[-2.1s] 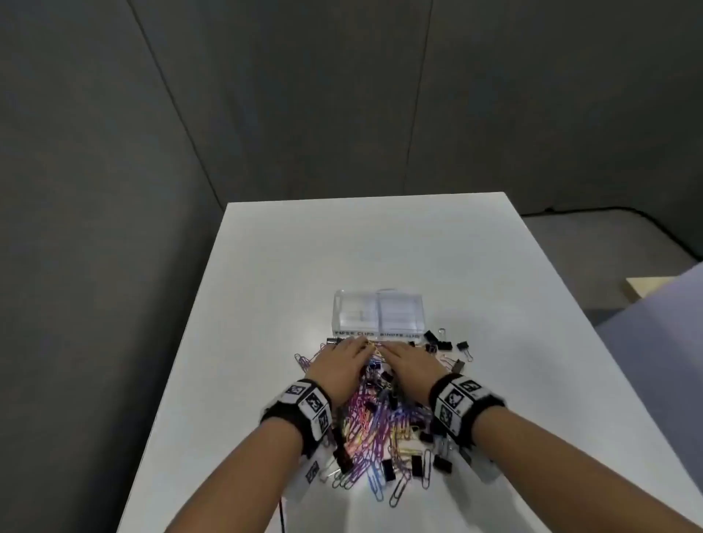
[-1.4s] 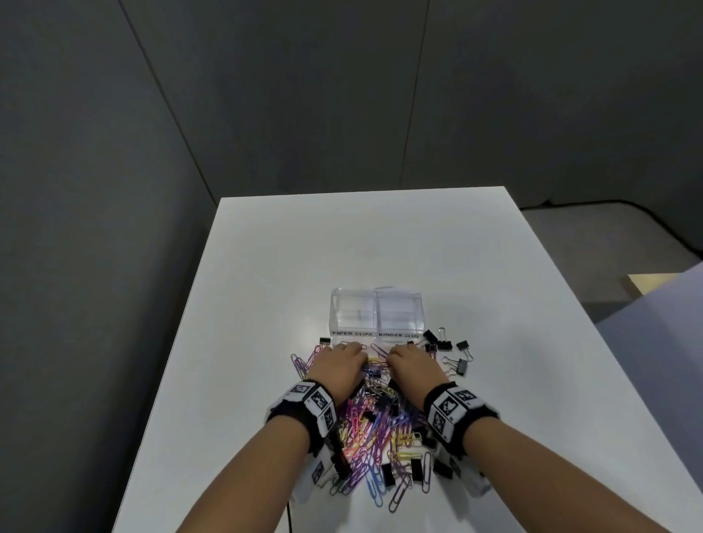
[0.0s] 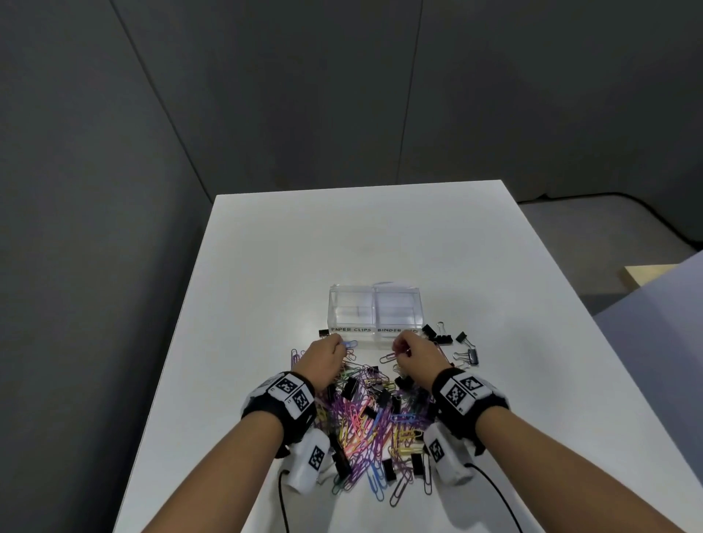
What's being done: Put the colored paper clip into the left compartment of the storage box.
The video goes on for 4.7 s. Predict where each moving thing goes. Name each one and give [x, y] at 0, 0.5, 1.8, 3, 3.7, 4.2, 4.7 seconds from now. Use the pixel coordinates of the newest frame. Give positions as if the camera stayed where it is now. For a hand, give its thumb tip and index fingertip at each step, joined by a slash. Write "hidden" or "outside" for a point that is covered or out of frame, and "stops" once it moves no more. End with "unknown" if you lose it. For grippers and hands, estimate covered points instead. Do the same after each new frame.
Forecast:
pink paper clip: [388, 357] [389, 358] hidden [385, 361] [384, 341] [401, 346] [389, 333]
bunch of colored paper clips: hidden hidden [299, 376] [299, 376] [299, 376] [315, 370] [319, 367]
left hand: [341, 340]/[342, 357] [339, 348]/[334, 370] [288, 335]/[281, 364] [303, 352]/[299, 356] [307, 350]/[301, 354] [316, 368]/[307, 359] [327, 363]/[318, 364]
right hand: [403, 352]/[393, 349] [397, 361]/[388, 341] [370, 347]/[370, 355] [373, 365]/[379, 355] [390, 339]/[388, 341] [404, 354]/[402, 357] [376, 354]/[382, 357]

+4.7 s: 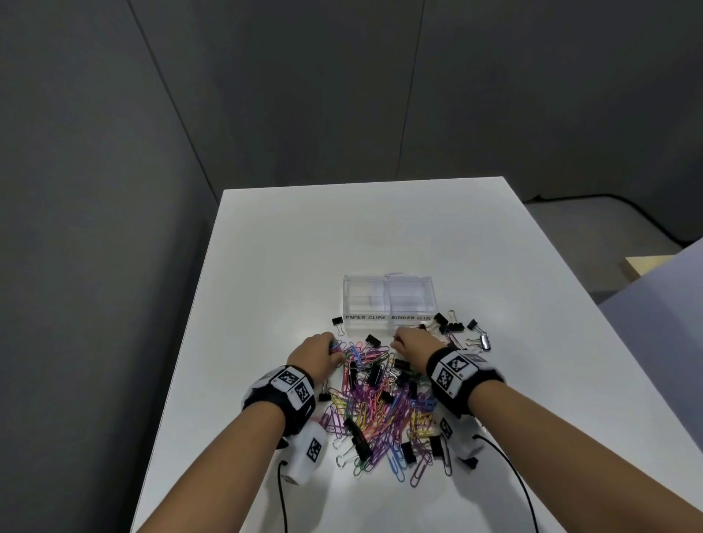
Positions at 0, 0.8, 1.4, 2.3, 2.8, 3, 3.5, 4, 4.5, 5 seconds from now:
pink paper clip: [405, 318] [386, 296] [365, 300] hidden hidden hidden hidden hidden hidden hidden
bunch of colored paper clips: [342, 349] [323, 334] [349, 281] [364, 303] stops
left hand: [343, 351]/[334, 351] [320, 333]/[320, 338] [343, 272]/[345, 269] [364, 321]/[356, 325] [354, 340]/[356, 339] [354, 341]/[357, 339] [367, 337]/[381, 331] [392, 344]/[384, 335] [374, 352]/[380, 343] [436, 368]/[434, 355]
right hand: [392, 340]/[396, 344] [382, 301]/[386, 303] [376, 301]/[370, 301] [399, 355]/[392, 349] [399, 351]/[398, 345] [387, 356]/[388, 346] [410, 343]/[403, 327] [427, 335]/[436, 337] [461, 344]/[447, 336] [484, 353]/[470, 349]

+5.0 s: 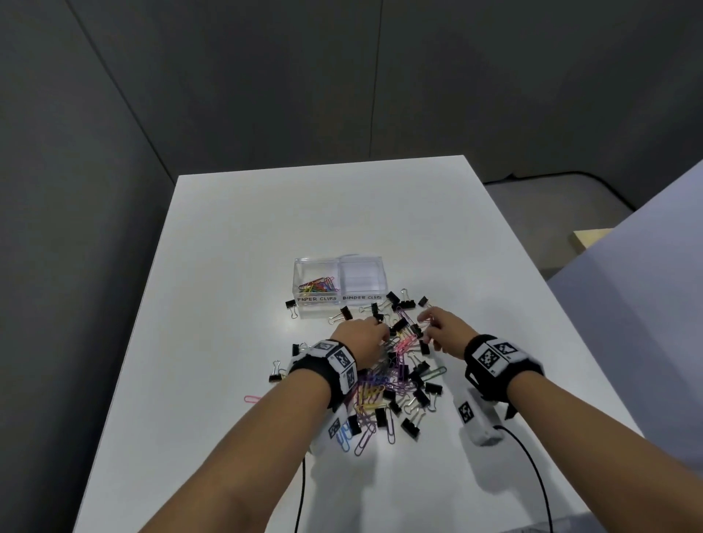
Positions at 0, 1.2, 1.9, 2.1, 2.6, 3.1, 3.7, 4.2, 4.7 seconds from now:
bright pink paper clip: hidden [384, 345] [384, 345] [384, 345] [388, 327] [384, 332] [310, 264] hidden hidden
purple paper clip: hidden [352, 338] [352, 338] [352, 338] [356, 335] [357, 338] [291, 312] [322, 277] hidden
left hand: [383, 344]/[384, 332] [335, 325]/[347, 325] [330, 317]/[334, 320] [322, 313]/[318, 320] [351, 323]/[344, 321] [348, 332]/[345, 329] [283, 293]/[291, 304] [316, 263]/[322, 270] [387, 335]/[362, 339]
right hand: [430, 328]/[418, 325] [415, 322]/[403, 325] [396, 339]/[401, 340] [392, 322]/[396, 323] [386, 324]/[394, 330] [386, 338]/[391, 339] [321, 263]/[319, 262] [360, 274]/[358, 279] [403, 326]/[408, 324]

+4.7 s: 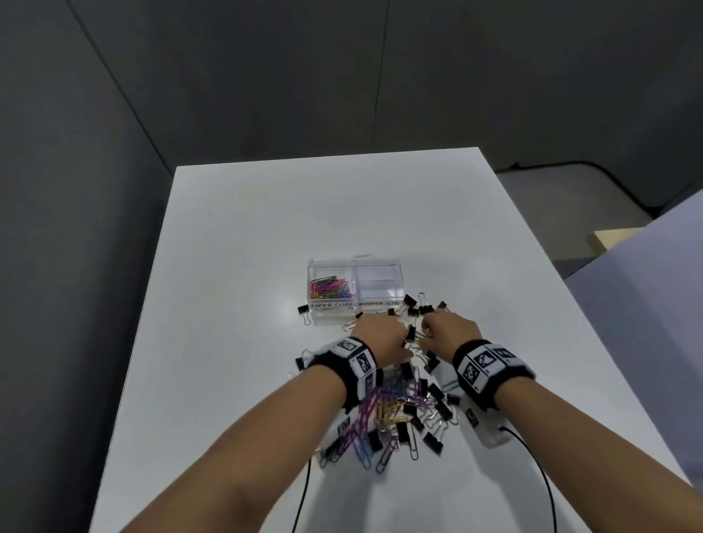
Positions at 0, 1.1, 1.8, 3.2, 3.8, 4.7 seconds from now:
left hand: [408, 344]/[382, 349] [404, 332]/[392, 335] [384, 338]/[384, 329] [375, 349]/[377, 340] [358, 327]/[346, 344] [372, 349]/[368, 341]
right hand: [423, 335]/[427, 331] [428, 320]/[431, 314] [414, 329]/[417, 330] [410, 360]/[414, 357] [397, 335]/[416, 337] [390, 368]/[393, 352]

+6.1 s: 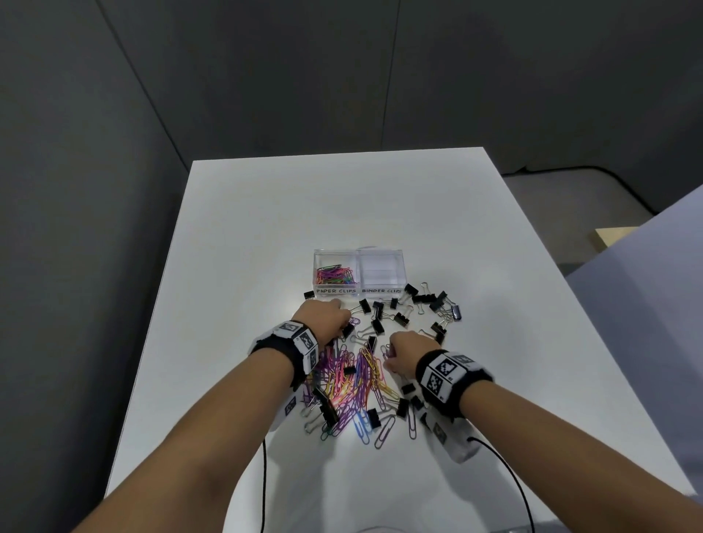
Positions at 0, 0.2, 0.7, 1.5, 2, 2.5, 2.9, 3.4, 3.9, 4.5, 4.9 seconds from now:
left hand: [337, 325]/[337, 317] [333, 325]/[335, 321] [306, 309]/[302, 308] [307, 324]/[305, 323] [289, 293]/[291, 296] [325, 247]/[330, 251] [350, 271]/[351, 269] [341, 315]/[339, 310] [339, 319]/[334, 314] [323, 321]/[329, 314] [332, 314]/[344, 302]
right hand: [388, 361]/[397, 359] [388, 352]/[393, 353] [403, 327]/[400, 332] [391, 344]/[393, 344] [350, 255]/[351, 259] [354, 272]/[356, 280] [370, 315]/[361, 303] [394, 317]/[384, 305] [363, 356]/[380, 355] [382, 334]/[383, 336] [403, 330]/[395, 323]

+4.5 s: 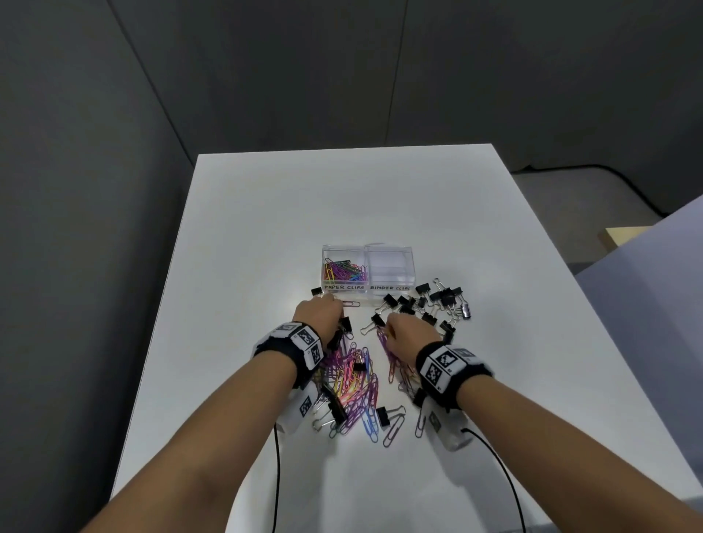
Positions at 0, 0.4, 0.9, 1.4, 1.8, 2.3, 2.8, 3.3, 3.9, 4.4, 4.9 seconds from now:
yellow paper clip: hidden hidden hidden hidden hidden [407, 366] [407, 362] [411, 358] [415, 340] [424, 314] [433, 319]
left hand: [331, 318]/[337, 310] [340, 310]/[352, 298] [342, 313]/[345, 301] [382, 344]/[396, 324] [384, 343]/[381, 334] [345, 337]/[354, 334] [371, 356]/[369, 344] [389, 346]/[389, 339] [368, 333]/[381, 316] [389, 352]/[369, 348] [405, 351]/[403, 339]
right hand: [391, 332]/[392, 333] [412, 328]/[404, 320] [450, 323]/[438, 324] [454, 360]/[453, 355] [444, 349]/[447, 349] [440, 370]/[440, 373] [403, 377]/[416, 363] [421, 365]/[427, 360] [424, 346]/[426, 346] [422, 312]/[426, 319] [434, 311]/[447, 324]

